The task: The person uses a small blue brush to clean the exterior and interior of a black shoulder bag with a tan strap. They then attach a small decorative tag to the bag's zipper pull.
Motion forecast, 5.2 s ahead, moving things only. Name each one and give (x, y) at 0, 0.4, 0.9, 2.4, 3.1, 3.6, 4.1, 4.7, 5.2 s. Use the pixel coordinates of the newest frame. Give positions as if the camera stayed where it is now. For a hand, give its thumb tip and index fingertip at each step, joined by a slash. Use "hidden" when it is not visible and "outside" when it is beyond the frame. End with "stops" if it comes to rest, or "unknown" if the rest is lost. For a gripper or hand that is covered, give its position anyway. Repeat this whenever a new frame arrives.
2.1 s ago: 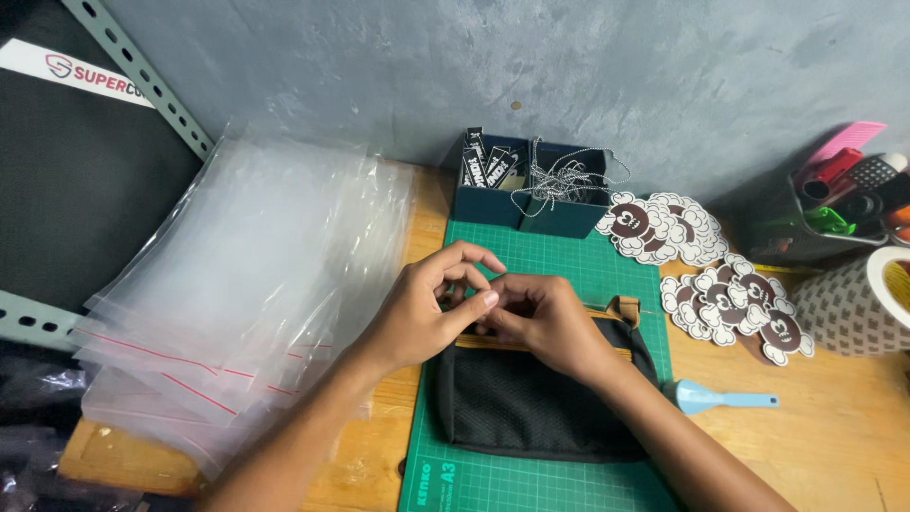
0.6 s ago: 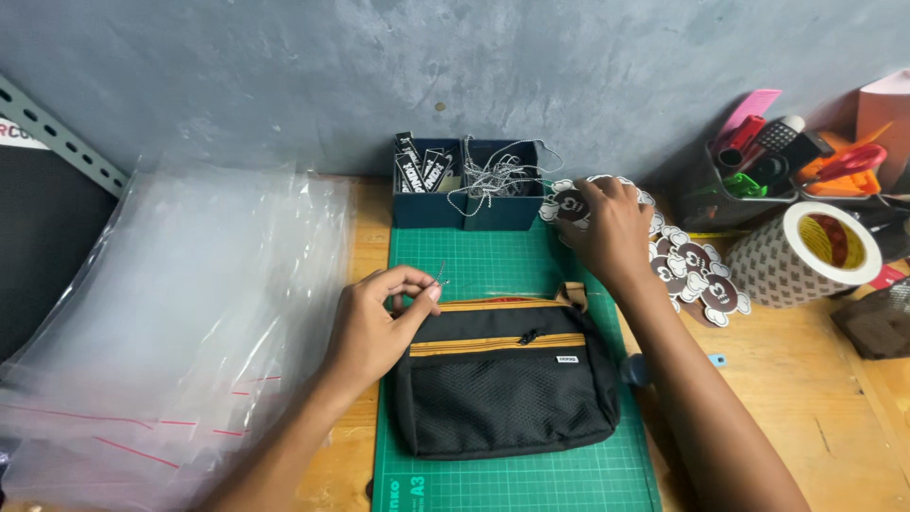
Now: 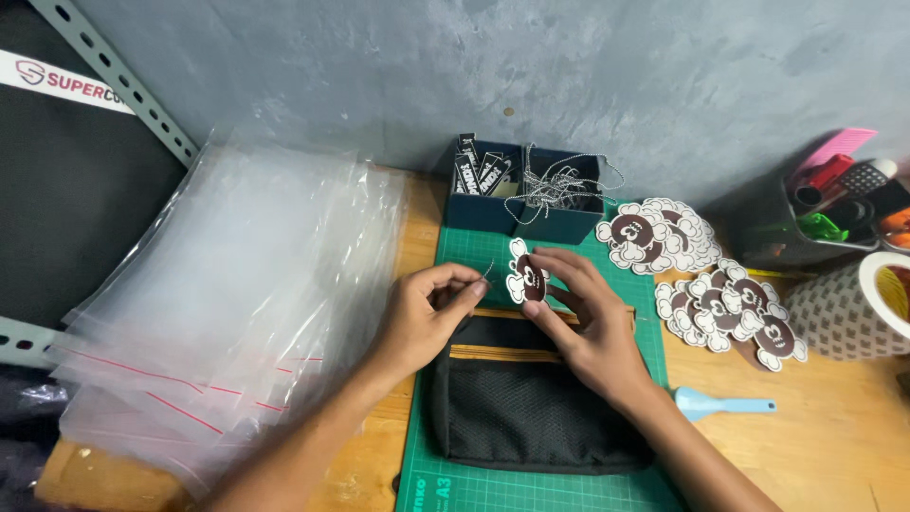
brown and white skull-and-crossbones tag: (528, 277) (519, 289) (516, 291) (504, 308) (497, 337) (470, 375) (474, 357) (483, 350) (483, 351)
thin black and white string: (486, 273) (490, 278) (493, 283) (491, 290) (488, 290) (483, 318) (496, 314) (500, 312) (503, 310)
left hand: (482, 286)/(487, 288) (486, 287)/(487, 286) (489, 293)/(491, 288) (487, 296)/(490, 294) (477, 297)/(480, 291) (458, 324)/(468, 326) (479, 320)/(485, 319) (492, 316)/(497, 312) (497, 316)/(498, 313)
right hand: (525, 307)/(529, 259) (518, 320)/(522, 267) (515, 322)/(516, 270) (499, 335)/(496, 291) (503, 303)/(503, 298) (501, 325)/(499, 321) (503, 319)/(499, 312) (508, 314)/(504, 310) (509, 314)/(509, 310)

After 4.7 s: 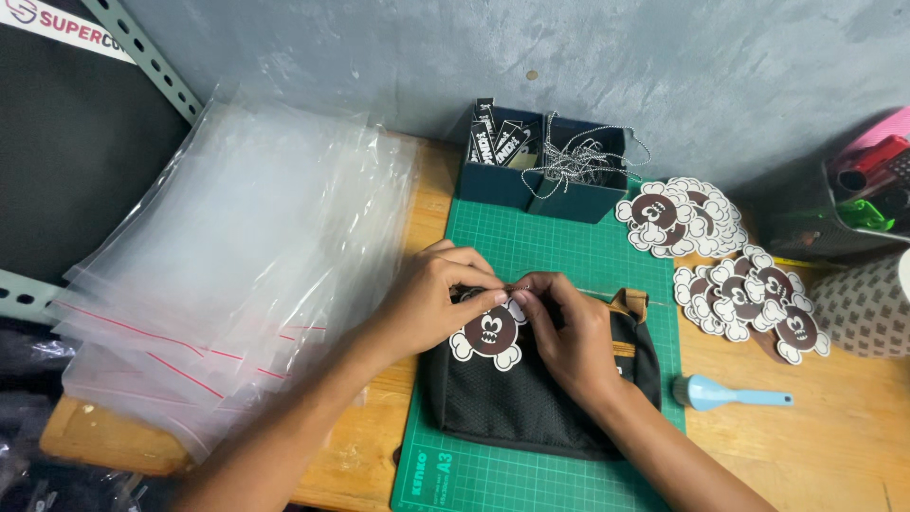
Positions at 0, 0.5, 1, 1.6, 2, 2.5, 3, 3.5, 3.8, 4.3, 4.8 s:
brown and white skull-and-crossbones tag: (491, 330) (490, 331) (490, 330) (490, 334) (482, 335) (479, 329) (469, 344) (465, 344) (466, 366) (467, 351) (468, 344)
thin black and white string: (509, 292) (513, 290) (513, 289) (511, 290) (510, 291) (498, 296) (487, 302) (476, 300) (474, 313) (483, 300) (488, 292)
left hand: (501, 295)/(507, 291) (506, 295)/(507, 292) (505, 294)/(507, 291) (508, 296)/(506, 300) (502, 296)/(497, 301) (484, 308)/(490, 292) (460, 349)/(463, 286) (463, 331)/(452, 283) (458, 350)/(453, 303) (479, 287)/(478, 289) (486, 282)/(490, 291)
right hand: (517, 294)/(514, 289) (519, 294)/(519, 290) (522, 292)/(520, 288) (519, 293)/(517, 290) (527, 291)/(513, 276) (512, 296)/(510, 293) (508, 299)/(507, 298) (498, 308)/(497, 303) (492, 299)/(488, 294) (494, 294)/(487, 289) (487, 284)/(482, 289)

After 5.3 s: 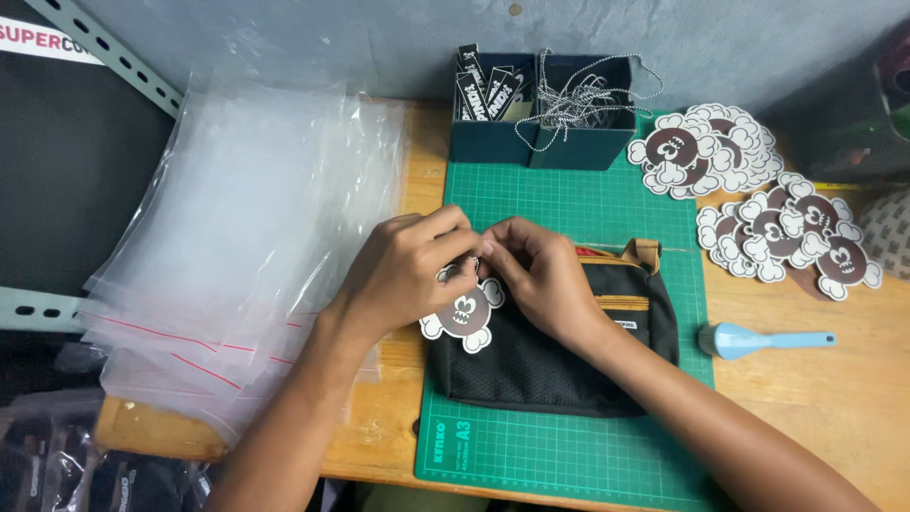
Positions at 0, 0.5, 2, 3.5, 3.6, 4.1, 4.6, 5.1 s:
brown and white skull-and-crossbones tag: (464, 310) (463, 297) (463, 293) (466, 289) (467, 287) (455, 284) (468, 275) (467, 274)
thin black and white string: (479, 255) (469, 248) (455, 247) (457, 243) (458, 241) (463, 234) (476, 223) (471, 223)
left hand: (471, 249)/(471, 259) (461, 248)/(453, 250) (451, 243)/(449, 255) (458, 239)/(458, 244) (456, 238)/(457, 242) (440, 239)/(450, 234) (456, 237)/(467, 224) (448, 236)/(457, 223)
right hand: (476, 247)/(471, 251) (476, 251)/(475, 251) (453, 259)/(456, 253) (454, 245)/(457, 243) (461, 241)/(464, 240) (475, 231)/(474, 225) (487, 220)/(486, 211) (477, 229)/(480, 213)

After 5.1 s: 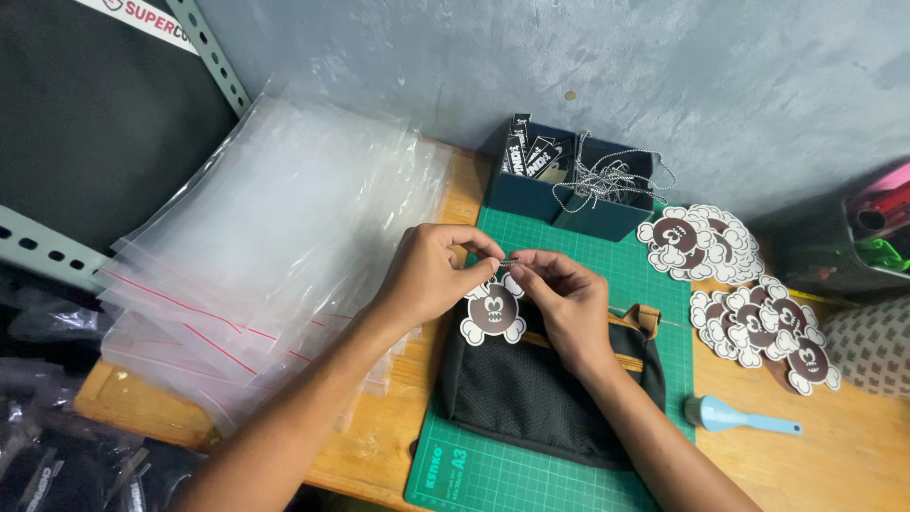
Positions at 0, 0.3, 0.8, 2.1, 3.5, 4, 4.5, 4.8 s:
thin black and white string: (505, 263) (504, 269) (519, 271) (484, 277) (481, 274) (489, 274) stops
left hand: (485, 271)/(495, 261) (498, 258)/(506, 253) (513, 273)/(509, 282) (482, 274)/(473, 287) (484, 279)/(481, 285) (486, 276)/(484, 278) (492, 278)/(483, 277) (480, 272)/(490, 268)
right hand: (508, 270)/(512, 257) (522, 262)/(524, 256) (518, 263)/(516, 263) (488, 282)/(487, 279) (487, 280)/(482, 281) (487, 283)/(488, 274) (490, 288)/(493, 289) (498, 284)/(497, 284)

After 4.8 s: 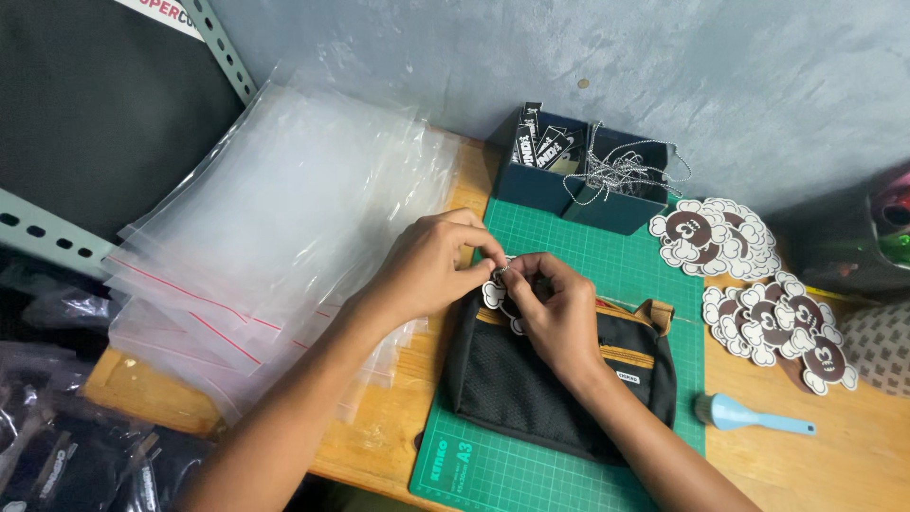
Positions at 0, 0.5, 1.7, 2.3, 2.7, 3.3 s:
left hand: (488, 265)/(499, 261) (489, 273)/(500, 266) (490, 274)/(499, 253) (498, 285)/(484, 281) (497, 282)/(480, 283) (479, 263)/(491, 263)
right hand: (507, 277)/(505, 277) (506, 276)/(508, 275) (500, 275)/(501, 274) (515, 270)/(515, 268) (521, 262)/(517, 265) (526, 292)/(530, 243)

